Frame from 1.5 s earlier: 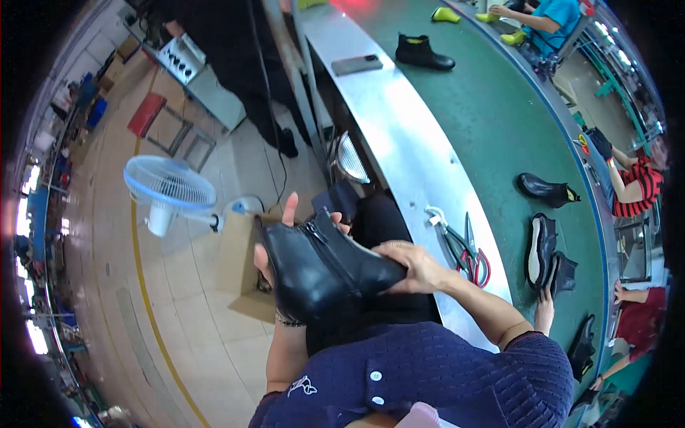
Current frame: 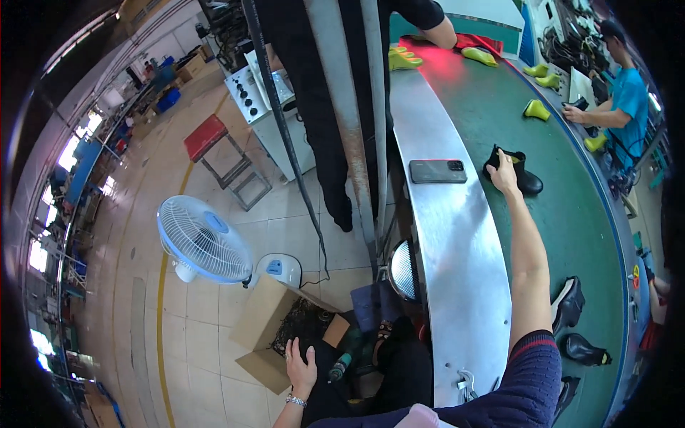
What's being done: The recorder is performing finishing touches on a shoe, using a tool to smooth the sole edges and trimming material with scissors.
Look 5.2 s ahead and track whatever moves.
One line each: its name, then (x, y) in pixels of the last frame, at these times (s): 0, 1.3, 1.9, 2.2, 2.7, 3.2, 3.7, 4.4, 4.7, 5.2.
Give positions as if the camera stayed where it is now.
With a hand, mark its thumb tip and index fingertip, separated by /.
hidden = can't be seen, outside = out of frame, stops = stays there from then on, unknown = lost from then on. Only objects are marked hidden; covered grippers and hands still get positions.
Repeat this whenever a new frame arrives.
black ankle boot with white insole: (516, 174) outside outside outside (304, 427) (302, 422) (301, 425) (312, 420) (317, 420) (319, 416)
green-handled lasting pliers: (467, 387) hidden (471, 378) (423, 419) (344, 412) (352, 404) (354, 402) (333, 386) (336, 373) (330, 382)
black zip tie: hidden hidden (305, 403) (319, 393) (329, 395) (331, 396) (323, 399) stops
left hand: (310, 349)/(295, 339) outside/(348, 393) (304, 408)/(311, 397) (328, 401)/(333, 381) (327, 380)/(326, 361) (325, 375)/(327, 362) (322, 377)/(321, 364) (324, 372)/(325, 360) stops
right hand: (489, 165)/(502, 149) (402, 400)/(393, 382) (466, 387)/(477, 374) (416, 415)/(416, 393) (339, 421)/(342, 391) (340, 409)/(354, 377) (349, 412)/(354, 378) (344, 393)/(334, 361) (342, 394)/(329, 362) (346, 390)/(323, 359)

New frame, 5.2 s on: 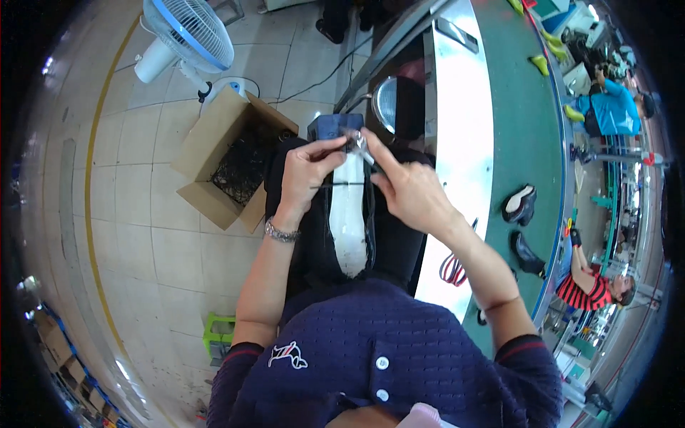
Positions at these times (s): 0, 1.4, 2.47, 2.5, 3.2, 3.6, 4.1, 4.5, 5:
black ankle boot with white insole: (349, 209) (391, 213) (339, 205) (340, 204) (320, 206) (329, 210) (369, 147) (384, 145) (372, 163)
green-handled lasting pliers: (369, 158) (458, 196) (458, 196) (458, 196) (458, 196) (458, 196) (461, 200) (450, 176) (440, 185)
red-handled scissors: (457, 262) (461, 256) (383, 244) (384, 244) (460, 235) (470, 241) stops
black zip tie: (341, 184) (382, 186) (331, 187) (331, 188) hidden hidden hidden hidden hidden
left hand: (344, 155)/(344, 140) (248, 338)/(254, 230) (332, 186)/(333, 184) (330, 186)/(331, 183) (221, 149)/(211, 137) (380, 213)/(400, 187) (411, 138)/(408, 125) (399, 161)/(394, 131) (392, 186)/(403, 147)
right hand: (379, 175)/(372, 124) (451, 269)/(460, 268) (380, 246)/(374, 276) (380, 245)/(373, 275) (447, 243)/(454, 240) (458, 225)/(469, 222) (454, 191)/(459, 181) (429, 179)/(426, 144) (421, 199)/(432, 165)

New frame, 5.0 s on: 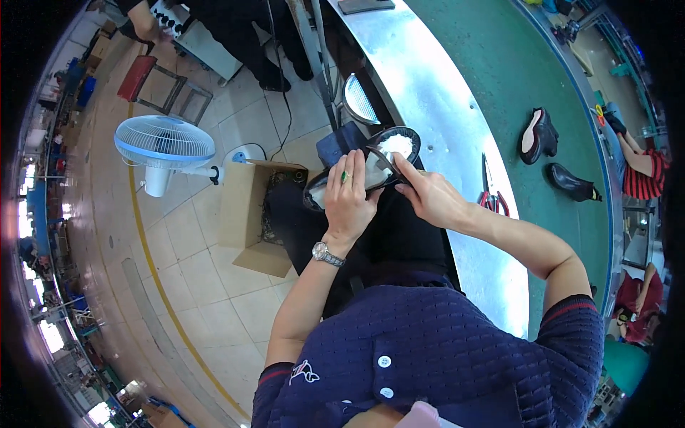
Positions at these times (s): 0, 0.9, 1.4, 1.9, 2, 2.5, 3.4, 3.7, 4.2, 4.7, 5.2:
black ankle boot with white insole: (366, 170) (361, 161) (358, 162) (361, 157) (361, 158) (366, 156) (360, 154) (361, 151) (354, 157) (315, 217) (358, 203)
green-handled lasting pliers: (395, 171) (389, 118) (380, 129) (367, 143) (359, 136) (359, 145) (327, 155) (320, 156) (333, 143) (337, 205) (300, 234)
left hand: (375, 188)/(358, 152) (373, 176)/(358, 146) (369, 173)/(354, 145) (370, 172)/(354, 147) (370, 172)/(354, 148) (355, 176)/(335, 141) (333, 186)/(313, 158) (336, 187)/(315, 160) (326, 193)/(306, 160) (288, 229)/(284, 222) (318, 234)/(308, 223)
right hand: (402, 188)/(394, 151) (393, 137)/(388, 102) (390, 145)/(379, 112) (387, 154)/(369, 120) (383, 151)/(367, 114) (382, 158)/(364, 125) (359, 173)/(335, 133) (350, 175)/(331, 135) (352, 160)/(336, 127) (356, 225)/(342, 194) (354, 231)/(317, 215)

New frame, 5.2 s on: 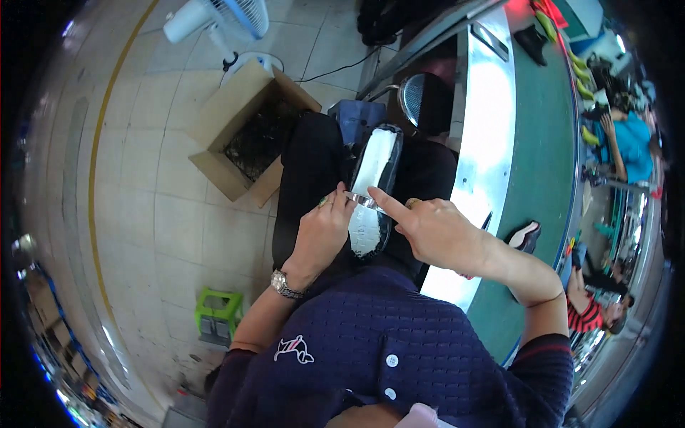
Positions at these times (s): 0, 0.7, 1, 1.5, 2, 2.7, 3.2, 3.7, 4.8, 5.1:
black ankle boot with white insole: (372, 189) (388, 191) (388, 188) (389, 189) (388, 188) (387, 186) (385, 185) (366, 186) (367, 179) (375, 183)
green-handled lasting pliers: (374, 205) (398, 173) (391, 150) (384, 169) (378, 175) (366, 206) (352, 242) (353, 200) (470, 207) (470, 207)
left hand: (352, 204)/(345, 185) (376, 177)/(366, 146) (376, 177)/(368, 144) (375, 195)/(366, 150) (353, 192)/(360, 171) (351, 209)/(348, 178) (367, 258)/(345, 174) (360, 234)/(350, 175) (386, 245)/(381, 149) (403, 234)/(394, 164)
right hand: (400, 227)/(377, 189) (411, 195)/(386, 149) (405, 168)/(382, 124) (399, 187)/(379, 145) (394, 199)/(381, 152) (383, 223)/(358, 182) (383, 250)/(345, 229) (382, 214)/(357, 177) (413, 239)/(433, 202) (412, 241)/(405, 218)

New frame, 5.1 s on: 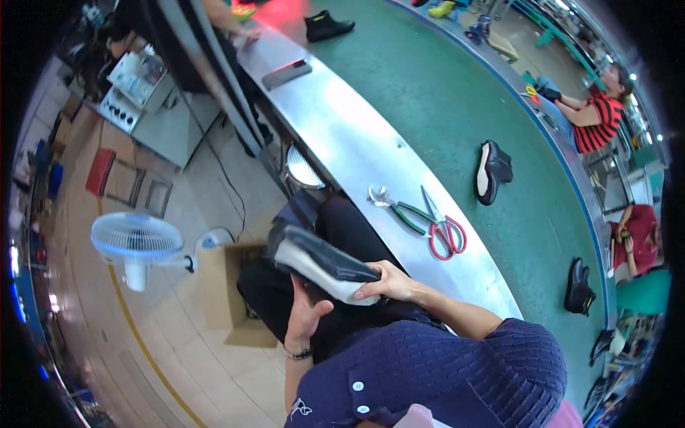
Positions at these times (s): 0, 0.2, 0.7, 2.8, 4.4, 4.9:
black ankle boot with white insole: (325, 266) (418, 185) (511, 180) stops
left hand: (333, 305)/(301, 259) (336, 290)/(302, 246) (315, 283)/(330, 272) unknown
right hand: (359, 294)/(349, 279) (421, 210)/(425, 214) (355, 248)/(350, 251) (313, 293)/(313, 294) (306, 289)/(309, 291) (313, 292)/(312, 293)

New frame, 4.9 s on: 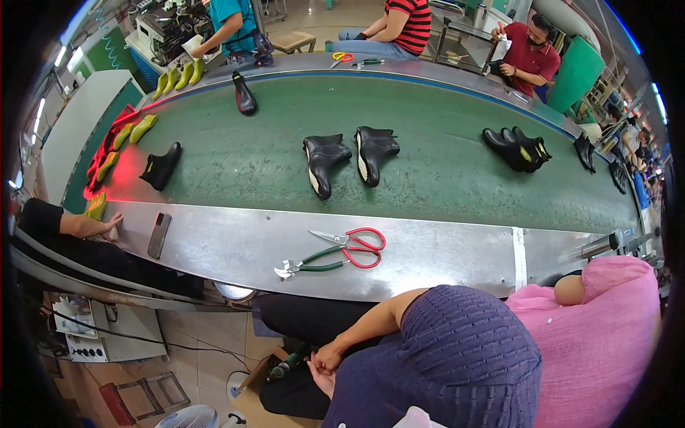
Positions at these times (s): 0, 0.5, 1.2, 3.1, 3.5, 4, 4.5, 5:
right hand: (328, 371)/(329, 372) (331, 374)/(331, 373) (335, 365)/(337, 367) stops

